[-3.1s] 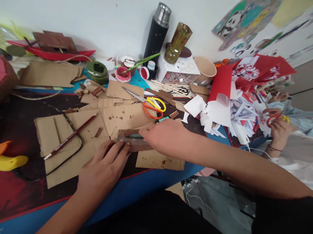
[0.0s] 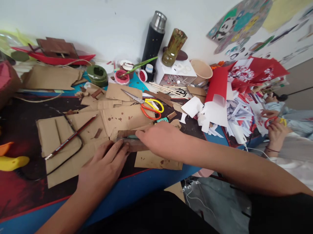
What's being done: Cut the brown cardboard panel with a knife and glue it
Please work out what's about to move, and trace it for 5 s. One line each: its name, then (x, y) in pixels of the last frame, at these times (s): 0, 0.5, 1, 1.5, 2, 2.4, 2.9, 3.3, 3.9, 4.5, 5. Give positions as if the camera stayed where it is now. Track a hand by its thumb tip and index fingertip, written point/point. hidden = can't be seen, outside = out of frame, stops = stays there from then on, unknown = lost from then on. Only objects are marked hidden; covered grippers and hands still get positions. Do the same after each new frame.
dark green utility knife: (132, 137) (129, 137) (131, 137) (129, 137) (131, 137) (132, 137) (126, 138) (133, 137) (133, 137) (133, 117) (131, 111)
brown cardboard panel: (133, 141) (131, 141) (132, 141) (131, 141) (132, 141) (132, 141) (124, 136) (133, 141) (132, 141) (137, 140) (137, 139)
clear ruler: (135, 143) (133, 143) (135, 143) (133, 143) (135, 143) (135, 143) (135, 143) (135, 143) (134, 143) (141, 142) (142, 141)
left hand: (121, 156)/(127, 145) (120, 156)/(128, 147) (122, 155)/(127, 145) (119, 156)/(127, 146) (120, 156)/(127, 145) (120, 156)/(128, 146) (120, 157)/(129, 146) (122, 154)/(127, 144) (123, 154)/(126, 144) (125, 154)/(128, 145) (127, 151)/(128, 140)
right hand: (146, 137)/(142, 136) (144, 136)/(140, 138) (146, 137)/(144, 139) (144, 138)/(143, 140) (145, 137)/(143, 136) (145, 137)/(143, 137) (140, 138)/(140, 143) (145, 139)/(142, 138) (142, 140)/(141, 138) (137, 122)/(134, 118) (135, 113)/(134, 110)

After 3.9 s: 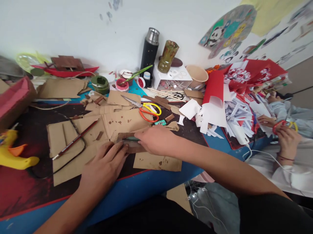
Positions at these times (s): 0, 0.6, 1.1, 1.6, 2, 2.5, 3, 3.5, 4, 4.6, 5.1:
dark green utility knife: (132, 139) (131, 120) (129, 115) (131, 115) (131, 115) hidden hidden hidden hidden hidden hidden
brown cardboard panel: (132, 143) (136, 142) (136, 141) (134, 142) (135, 142) (128, 120) (118, 125) (104, 101) (108, 108) stops
clear ruler: (134, 145) (139, 144) (140, 143) (134, 146) (134, 148) (139, 143) hidden hidden hidden hidden hidden
left hand: (122, 156)/(126, 146) (124, 154)/(127, 146) (126, 152)/(127, 142) (125, 153)/(127, 148) (125, 153)/(127, 145) (121, 148)/(127, 143) (106, 122)/(103, 122) (92, 112)/(89, 110) (94, 122)/(96, 121) (89, 120)/(90, 121) (106, 122)/(100, 113)
right hand: (140, 141)/(139, 140) (135, 124)/(133, 121) (133, 116)/(133, 114) (133, 137)/(137, 130) (132, 137)/(139, 134) (131, 118)/(139, 118) (119, 120)/(127, 118) (117, 105)/(126, 110) (123, 109)/(131, 115) (123, 112)/(129, 116) (122, 112)/(128, 116)

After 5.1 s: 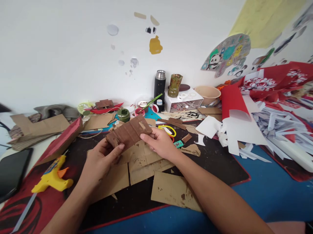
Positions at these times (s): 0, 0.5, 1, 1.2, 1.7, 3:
brown cardboard panel: (129, 133) (132, 130) (132, 132) (130, 133) (128, 132) (135, 142)
left hand: (126, 144)/(122, 137) (111, 137)/(111, 139) (105, 136)/(104, 134) (110, 139)/(114, 145) (110, 143)/(111, 139) (126, 148)/(124, 146)

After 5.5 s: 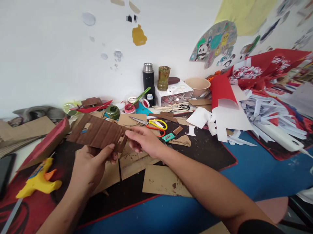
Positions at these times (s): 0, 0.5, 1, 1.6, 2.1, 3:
brown cardboard panel: (99, 133) (105, 130) (111, 135) (112, 135) (116, 135) (95, 130)
left hand: (117, 142)/(113, 147) (115, 142)/(109, 138) (112, 142)/(106, 142) (115, 144)/(108, 141) (119, 147)/(114, 140) (110, 143)/(102, 140)
right hand: (122, 132)/(127, 137) (112, 145)/(125, 145) (112, 149)/(121, 145) (114, 148)/(123, 146) (122, 152)/(127, 147) (118, 139)/(125, 140)

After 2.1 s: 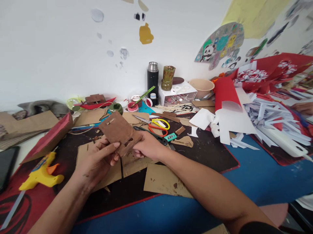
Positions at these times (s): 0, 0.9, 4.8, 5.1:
brown cardboard panel: (120, 132) (99, 126) (104, 131) (108, 132)
left hand: (122, 145)/(118, 138) (114, 140)/(106, 136) (112, 137)/(115, 134) (115, 135)/(115, 135)
right hand: (125, 149)/(130, 145) (122, 137)/(128, 138) (124, 134)/(129, 136) (120, 141)/(126, 140)

